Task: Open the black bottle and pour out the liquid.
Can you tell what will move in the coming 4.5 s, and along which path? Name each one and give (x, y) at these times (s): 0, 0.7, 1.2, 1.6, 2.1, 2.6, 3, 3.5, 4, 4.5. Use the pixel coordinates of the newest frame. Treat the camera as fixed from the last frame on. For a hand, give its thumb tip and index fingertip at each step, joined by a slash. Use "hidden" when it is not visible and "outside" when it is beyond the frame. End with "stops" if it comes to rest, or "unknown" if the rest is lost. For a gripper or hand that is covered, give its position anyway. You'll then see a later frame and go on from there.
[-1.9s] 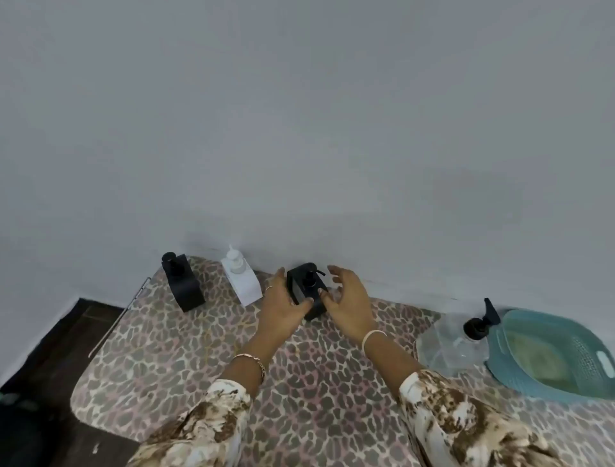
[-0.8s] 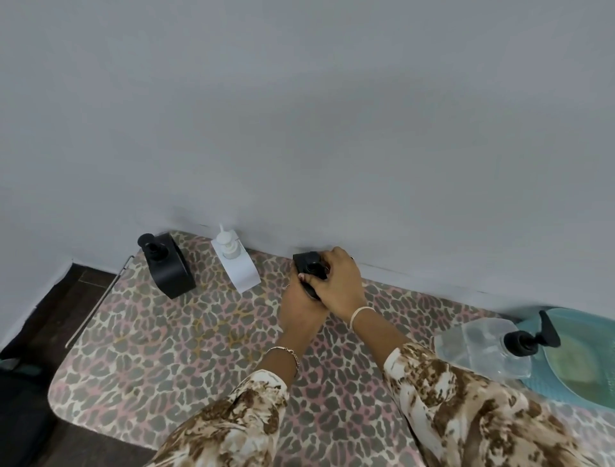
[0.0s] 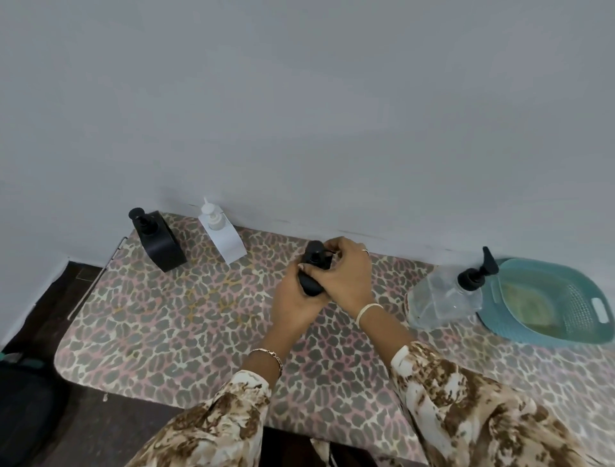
black square bottle with clear window: (312, 277) (320, 304) (323, 308) (323, 304) (323, 304) (324, 304) (327, 301) (327, 301) (326, 303) (321, 305)
black pump head with short tube: (316, 252) (326, 288) (333, 292) (333, 294) (329, 291) (334, 287) (385, 293) (397, 328) (392, 330) (394, 336)
left hand: (335, 289)/(316, 261) (339, 323)/(324, 294) (334, 327)/(318, 306) (335, 325)/(316, 308) (332, 324)/(311, 316) (330, 325)/(309, 315) (330, 330)/(310, 310) (330, 330)/(309, 308) (335, 332)/(309, 303) (407, 315)/(387, 270)
right hand: (301, 263)/(321, 246) (317, 307)/(328, 295) (313, 306)/(336, 294) (317, 304)/(339, 290) (318, 304)/(332, 297) (321, 302)/(330, 290) (368, 307)/(383, 287) (385, 337)/(399, 334) (379, 336)/(397, 324) (442, 293)/(486, 285)

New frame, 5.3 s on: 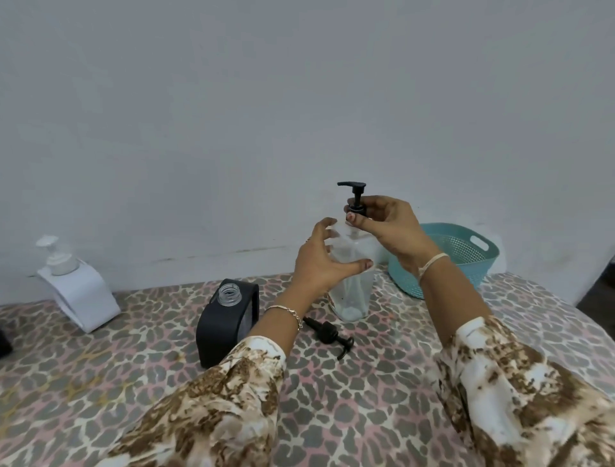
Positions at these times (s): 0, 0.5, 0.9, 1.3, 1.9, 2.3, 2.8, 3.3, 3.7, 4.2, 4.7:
black pump head with long tube: (356, 201) (359, 205) (361, 204) (360, 202) (362, 201) (371, 192) (422, 133) (507, 86) (495, 165) (442, 294) (425, 313)
left hand: (374, 261)/(336, 219) (373, 264)/(337, 219) (373, 263)/(335, 217) (373, 264)/(337, 219) (374, 264)/(336, 218) (376, 264)/(334, 220) (374, 262)/(332, 212) (368, 256)/(340, 219) (361, 252)/(344, 220) (356, 267)/(346, 219) (338, 265)/(346, 223)
right hand: (348, 219)/(351, 206) (348, 220)/(356, 203) (341, 213)/(363, 203) (344, 210)/(361, 205) (342, 211)/(360, 204) (354, 206)/(362, 197) (396, 153)/(403, 141) (471, 104)/(475, 86) (460, 163)/(469, 155) (421, 292)/(437, 286) (404, 307)/(424, 301)

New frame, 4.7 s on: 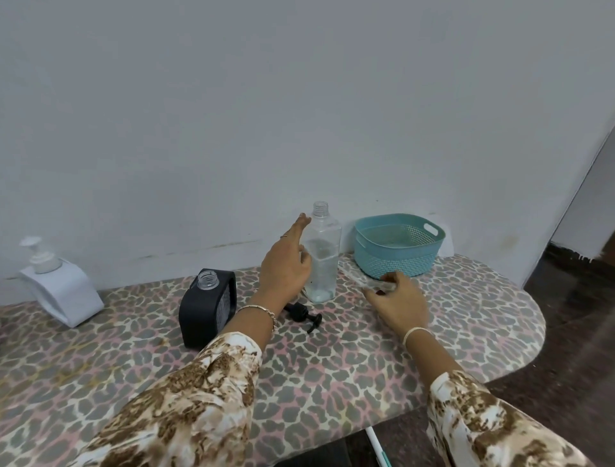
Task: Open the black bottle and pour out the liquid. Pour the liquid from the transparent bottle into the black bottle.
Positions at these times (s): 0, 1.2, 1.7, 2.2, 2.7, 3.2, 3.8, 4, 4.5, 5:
black square bottle with clear window: (208, 309) (208, 309) (213, 313) (213, 298) stops
transparent plastic bottle: (321, 255) (318, 246) (283, 238) (263, 269) (263, 278) (265, 278) (269, 274) stops
left hand: (304, 250)/(309, 214) (279, 227)/(282, 201) (231, 283)/(188, 255) (236, 312)/(174, 286) (227, 320)/(209, 305) (226, 323)/(211, 308) (227, 324)/(208, 306) stops
right hand: (364, 285)/(382, 280) (300, 245)/(324, 233) (275, 253)/(292, 226) (276, 288)/(273, 247) (276, 294)/(271, 257) (274, 292)/(270, 258) (282, 283)/(269, 256) (284, 283)/(269, 256) (286, 277)/(268, 253) (288, 274)/(268, 253)

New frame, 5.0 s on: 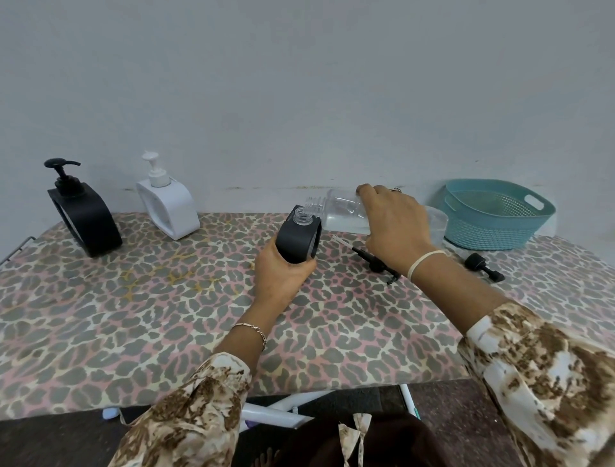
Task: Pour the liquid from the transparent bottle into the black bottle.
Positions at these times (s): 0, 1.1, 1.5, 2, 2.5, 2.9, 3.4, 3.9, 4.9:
left hand: (315, 261)/(300, 238) (314, 261)/(302, 241) (314, 262)/(302, 240) (310, 264)/(302, 243) (314, 265)/(300, 238) (309, 270)/(301, 244) (306, 273)/(299, 247) stops

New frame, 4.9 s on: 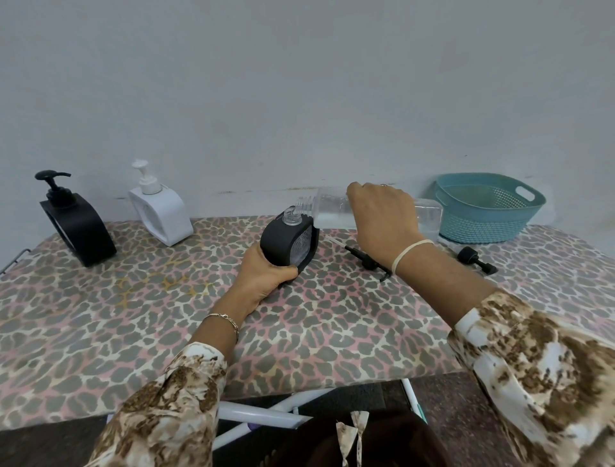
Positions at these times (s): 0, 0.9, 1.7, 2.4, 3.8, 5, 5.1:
transparent plastic bottle: (365, 210) (366, 210) (365, 208) (366, 208) (370, 198) (382, 212) (382, 212)
left hand: (296, 274)/(287, 248) (296, 274)/(288, 248) (296, 275)/(290, 250) (296, 274)/(290, 250) (301, 266)/(279, 235) (296, 261)/(274, 237) (296, 262)/(274, 237)
right hand: (377, 213)/(361, 203) (376, 213)/(357, 201) (376, 212)/(359, 202) (374, 211)/(358, 201) (366, 218)/(371, 186) (380, 230)/(421, 230) (370, 256)/(410, 252)

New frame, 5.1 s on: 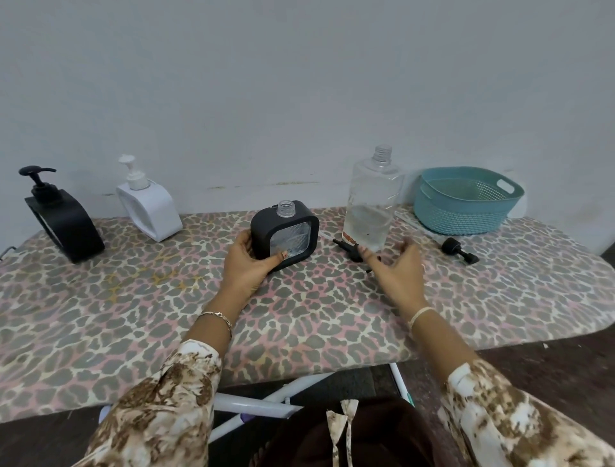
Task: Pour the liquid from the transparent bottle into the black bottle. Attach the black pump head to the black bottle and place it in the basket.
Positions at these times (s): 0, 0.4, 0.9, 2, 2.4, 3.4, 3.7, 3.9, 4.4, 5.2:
black pump head with short tube: (355, 252) (362, 253) (374, 197) (316, 143) (285, 184) (291, 202) stops
right hand: (357, 248)/(395, 244) (359, 269)/(379, 251) (390, 198)/(401, 177) (334, 127)/(322, 104) (297, 176)/(282, 157) (294, 208)/(292, 198) (276, 200)/(296, 197) (293, 203)/(287, 199) (290, 205)/(293, 194) (284, 205)/(294, 199)

